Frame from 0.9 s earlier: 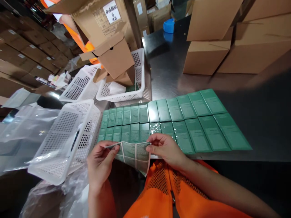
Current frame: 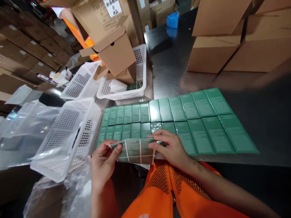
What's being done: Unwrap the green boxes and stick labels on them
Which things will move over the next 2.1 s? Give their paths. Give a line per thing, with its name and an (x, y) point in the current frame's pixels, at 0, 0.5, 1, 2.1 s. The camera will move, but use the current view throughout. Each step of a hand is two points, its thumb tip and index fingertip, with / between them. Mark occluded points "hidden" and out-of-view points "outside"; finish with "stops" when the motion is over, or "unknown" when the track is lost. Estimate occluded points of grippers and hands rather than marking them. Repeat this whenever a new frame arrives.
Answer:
sheet of green labels: (133, 152) (124, 152) (134, 161) (146, 145)
single green label: (147, 147) (143, 183) (159, 113) (155, 112)
left hand: (120, 145)/(116, 144) (116, 137)/(115, 138) (142, 121)/(144, 127) (154, 117)/(151, 124)
right hand: (148, 143)/(148, 140) (158, 188)/(157, 191) (161, 104)/(162, 104) (155, 105)/(156, 106)

